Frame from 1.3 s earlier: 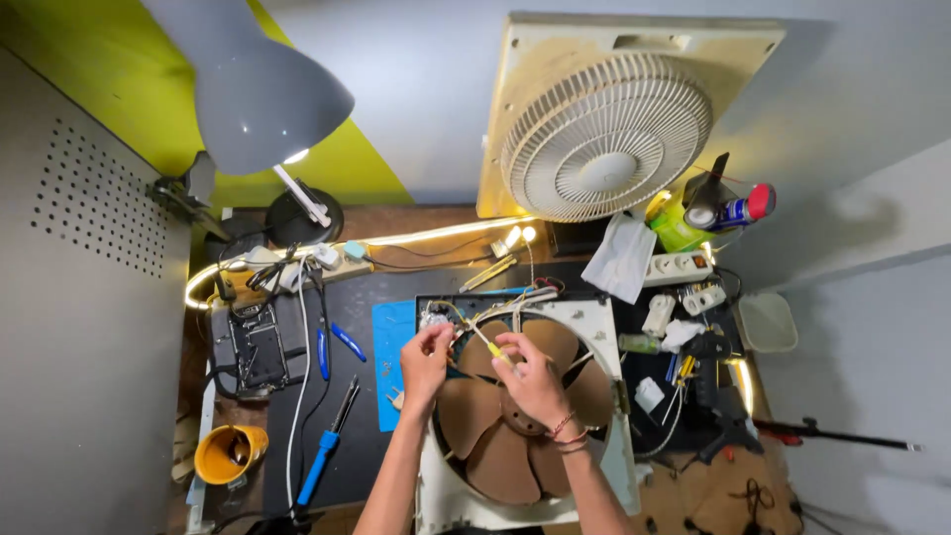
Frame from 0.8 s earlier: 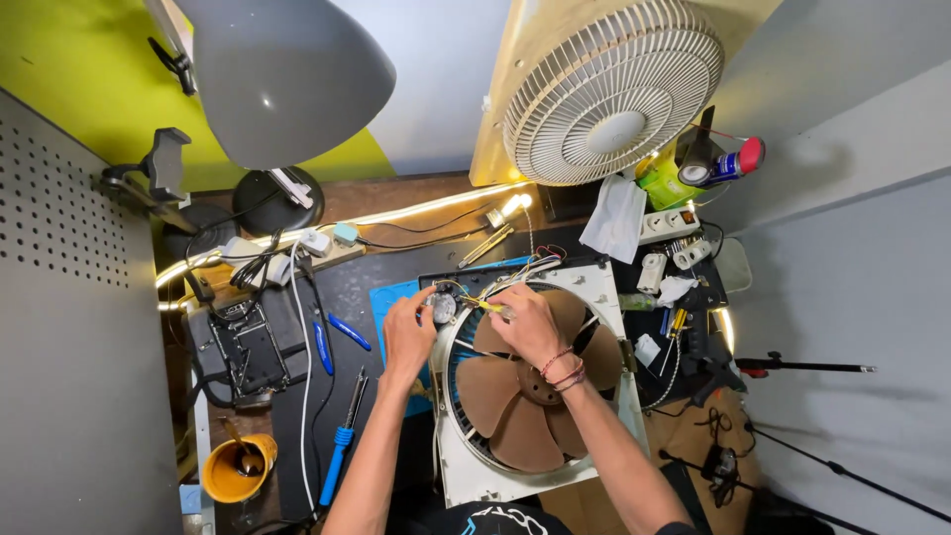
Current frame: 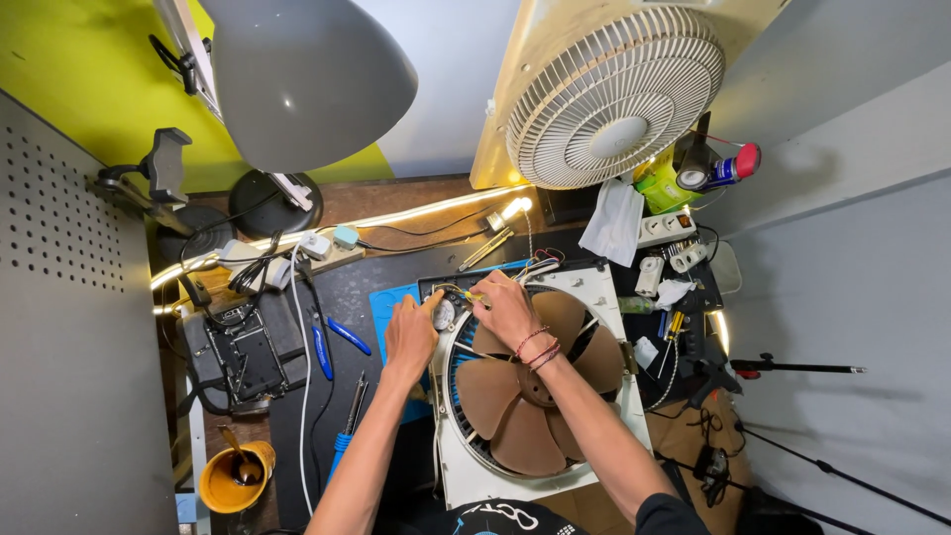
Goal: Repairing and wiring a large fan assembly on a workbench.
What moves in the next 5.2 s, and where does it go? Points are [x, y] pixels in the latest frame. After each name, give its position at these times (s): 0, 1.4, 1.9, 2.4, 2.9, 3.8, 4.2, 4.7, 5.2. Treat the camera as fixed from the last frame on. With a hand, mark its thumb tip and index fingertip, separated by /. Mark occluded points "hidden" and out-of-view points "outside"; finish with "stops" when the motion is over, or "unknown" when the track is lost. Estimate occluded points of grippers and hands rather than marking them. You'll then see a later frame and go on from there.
yellow-handled screwdriver: [473, 296] [464, 280] [456, 283] hidden hidden hidden hidden hidden hidden
left hand: [420, 316]/[441, 294] [442, 289]/[440, 285] [439, 287]/[439, 287] [438, 291]/[431, 282] stops
right hand: [476, 303]/[472, 293] [478, 291]/[475, 290] [468, 282]/[472, 283] [462, 279]/[466, 273] [459, 277]/[467, 270] [448, 273]/[450, 262] [454, 283]/[448, 263] [461, 276]/[461, 271] [463, 277]/[464, 272]

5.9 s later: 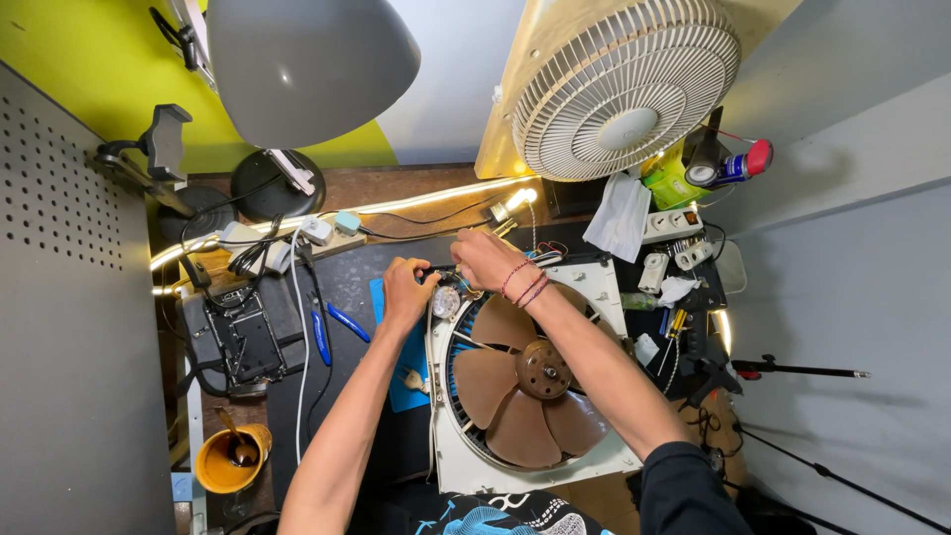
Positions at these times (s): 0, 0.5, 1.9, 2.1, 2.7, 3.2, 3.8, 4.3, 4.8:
yellow-handled screwdriver: hidden hidden hidden hidden [488, 286] [486, 294] [484, 297] [475, 291] [464, 283]
left hand: [438, 280]/[428, 269] [438, 280]/[429, 270] [439, 277]/[429, 270] [438, 275]/[430, 268] [446, 287]/[443, 276] [445, 288]/[449, 278] [436, 289]/[445, 281] [427, 290]/[424, 269] [443, 297]/[420, 280]
right hand: [463, 269]/[463, 265] [452, 270]/[462, 263] [461, 277]/[457, 266] [458, 274]/[468, 265] [496, 293]/[500, 287] [493, 299]/[497, 291] [486, 305]/[488, 298] [482, 297]/[486, 290] [463, 287]/[466, 281]

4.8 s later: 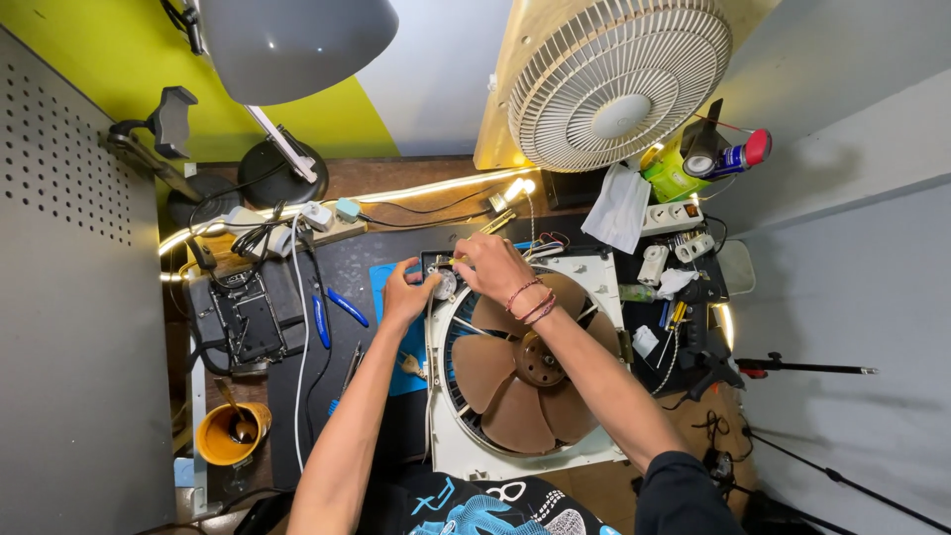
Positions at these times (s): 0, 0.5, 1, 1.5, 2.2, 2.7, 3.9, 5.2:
yellow-handled screwdriver: [458, 262] hidden hidden hidden hidden hidden hidden [442, 239]
left hand: [440, 279]/[418, 263] [438, 279]/[422, 269] [441, 287]/[434, 273] [440, 287]/[435, 273] [427, 269]/[429, 260] [430, 265]/[432, 262] [437, 253]/[435, 254] [440, 257]/[438, 248]
right hand: [457, 266]/[460, 260] [448, 259]/[451, 254] [440, 254]/[445, 250] [440, 253]/[443, 251] [442, 255]/[446, 250] [447, 252]/[449, 249] [424, 241]/[436, 228] [428, 249]/[448, 235]

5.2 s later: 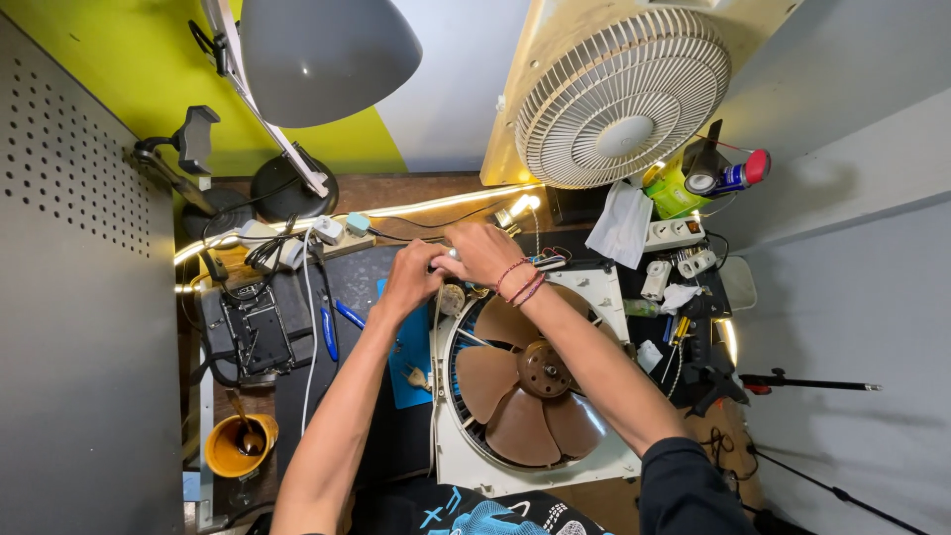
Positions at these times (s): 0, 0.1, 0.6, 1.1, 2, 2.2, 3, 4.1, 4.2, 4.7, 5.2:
yellow-handled screwdriver: [452, 254] [451, 254] [447, 256] [441, 249] hidden hidden hidden hidden hidden [450, 270] [541, 314]
left hand: [449, 271]/[446, 263] [451, 272]/[450, 260] [448, 272]/[450, 238] [454, 274]/[452, 234] [440, 293]/[424, 277] [435, 288]/[424, 279] [428, 293]/[424, 283] [427, 299]/[422, 280] [427, 299]/[422, 281] [429, 308]/[423, 292] [427, 326]/[425, 331]
right hand: [438, 264]/[457, 250] [442, 271]/[447, 251] [441, 261]/[452, 244] [442, 254]/[455, 240] [444, 271]/[441, 255] [435, 266]/[432, 264] [406, 292]/[425, 281] [444, 265]/[437, 263] [447, 266]/[440, 259] [454, 279]/[452, 269] [538, 320]/[541, 305]

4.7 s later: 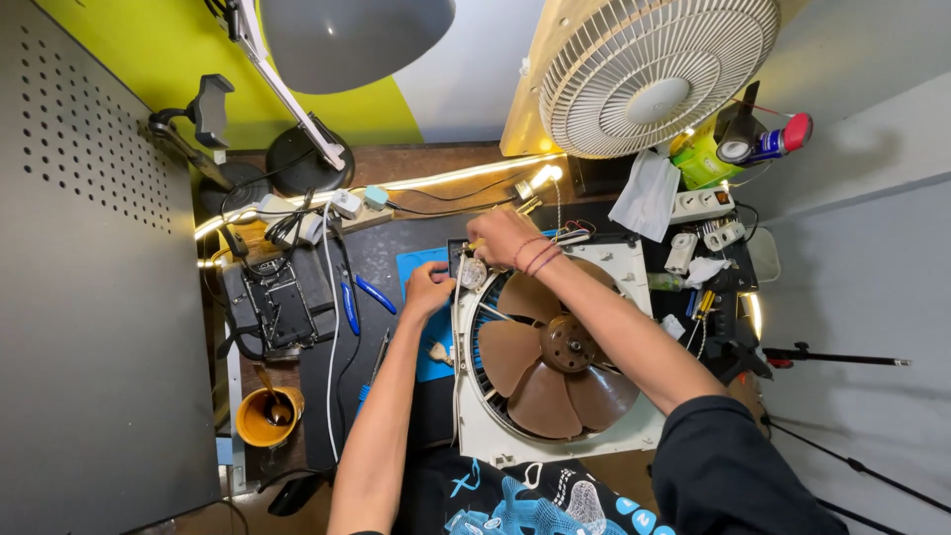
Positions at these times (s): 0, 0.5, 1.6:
yellow-handled screwdriver: [474, 245] [569, 290] [585, 295]
left hand: [452, 284]/[445, 268] [449, 301]/[447, 307] [462, 322]/[448, 300]
right hand: [478, 255]/[475, 244] [566, 297]/[569, 281] [585, 303]/[584, 291]

